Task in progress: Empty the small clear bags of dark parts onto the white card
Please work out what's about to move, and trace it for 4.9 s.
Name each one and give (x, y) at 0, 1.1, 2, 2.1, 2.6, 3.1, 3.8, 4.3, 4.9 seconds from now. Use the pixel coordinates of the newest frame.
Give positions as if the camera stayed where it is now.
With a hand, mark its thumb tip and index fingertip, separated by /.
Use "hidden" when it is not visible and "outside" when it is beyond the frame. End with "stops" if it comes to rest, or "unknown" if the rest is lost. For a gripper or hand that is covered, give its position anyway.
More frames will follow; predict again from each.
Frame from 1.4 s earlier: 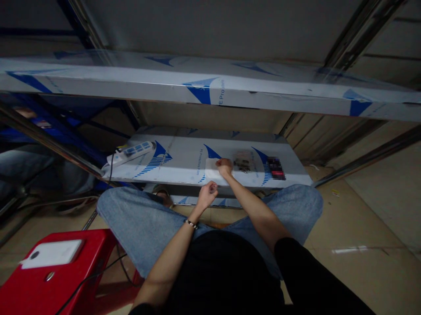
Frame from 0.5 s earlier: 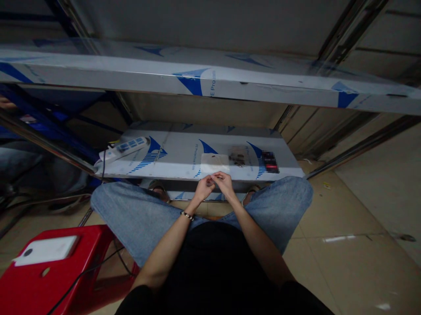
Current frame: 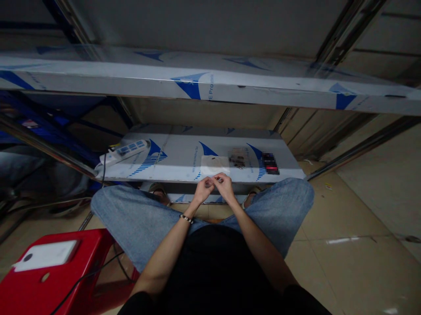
right hand: (213, 177)/(212, 178) (214, 159)/(214, 159) (215, 185)/(216, 185) (214, 181)/(214, 181) (213, 182)/(211, 180) (217, 179)/(213, 180) (222, 177)/(222, 172) unknown

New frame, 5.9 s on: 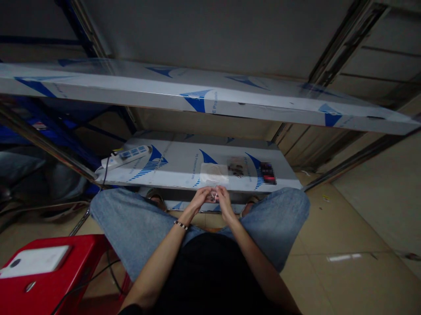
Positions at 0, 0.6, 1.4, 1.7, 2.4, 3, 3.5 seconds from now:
right hand: (219, 185)/(218, 184) (220, 185)/(219, 188) (218, 185)/(217, 189) (215, 186)/(214, 191) stops

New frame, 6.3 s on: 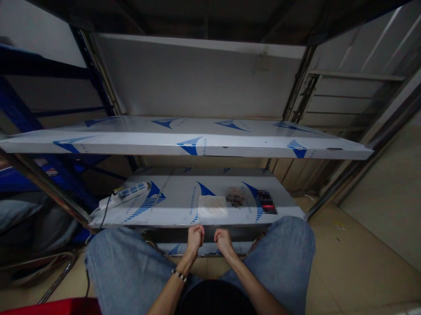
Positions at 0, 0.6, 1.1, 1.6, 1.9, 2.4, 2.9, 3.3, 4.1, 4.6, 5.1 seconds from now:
small clear zip bag: hidden (244, 195) (232, 210) (217, 229) (216, 232) (216, 232) (212, 237) (214, 236) (213, 236) (215, 235) (221, 235)
left hand: (204, 229)/(203, 234) (204, 244)/(206, 244) (207, 248)/(213, 246) (213, 225)/(213, 225) (214, 231)/(213, 230) (215, 231)/(213, 234) (213, 229)/(209, 236) (216, 231)/(215, 233) (215, 233)/(213, 236) (213, 235)/(212, 237) (207, 228)/(207, 231)
right hand: (215, 238)/(214, 242) (241, 201)/(241, 193) unknown

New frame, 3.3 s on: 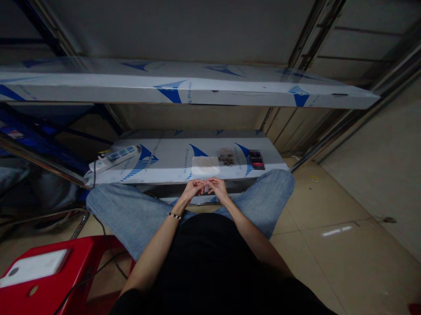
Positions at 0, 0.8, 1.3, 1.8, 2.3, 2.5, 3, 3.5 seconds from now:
small clear zip bag: (206, 188) (205, 189) (207, 188) (212, 188) (212, 181) (210, 180) stops
right hand: (206, 182)/(207, 182) (205, 184)/(206, 185) (207, 187)/(210, 188) (214, 184)/(214, 178) (214, 179)/(217, 174) (212, 178)/(215, 173) (213, 177)/(216, 172) (217, 174)/(217, 174)

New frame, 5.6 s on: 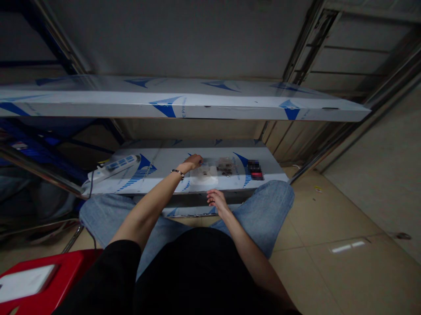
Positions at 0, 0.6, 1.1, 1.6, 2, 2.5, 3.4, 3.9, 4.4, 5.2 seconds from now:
small clear zip bag: (203, 164) (190, 159) (176, 173) stops
small clear zip bag: hidden hidden hidden hidden hidden hidden hidden (229, 166) (230, 166) (202, 194)
left hand: (202, 163)/(201, 163) (187, 158)/(187, 157) (176, 177)/(175, 176) (182, 189)/(181, 185) (183, 189)/(182, 186) (186, 192)/(187, 190) (189, 194)/(190, 191) (194, 197)/(196, 195) (196, 199)/(198, 197) (201, 190)/(202, 192)
right hand: (209, 194)/(208, 193) (218, 188)/(219, 184) (249, 164)/(263, 161) (249, 167)/(258, 161) (249, 166)/(259, 159) (249, 167)/(259, 160) (249, 167)/(261, 161) (228, 167)/(228, 163) (231, 166)/(229, 167) (207, 188)/(208, 190)

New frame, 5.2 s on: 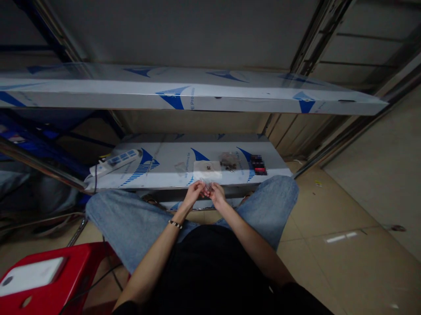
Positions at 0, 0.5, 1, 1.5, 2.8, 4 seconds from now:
small clear zip bag: (207, 189) (203, 187) (202, 189) (203, 191) (206, 179) (190, 174)
left hand: (206, 184)/(206, 187) (204, 186)/(203, 189) (202, 185)/(203, 187) (204, 190)/(204, 193) (201, 185)/(199, 182) (193, 170)/(190, 171)
right hand: (211, 182)/(211, 185) (207, 182)/(208, 181) (203, 185)/(203, 185) (203, 187)/(203, 189) (209, 181)/(210, 173) (217, 178)/(216, 177)

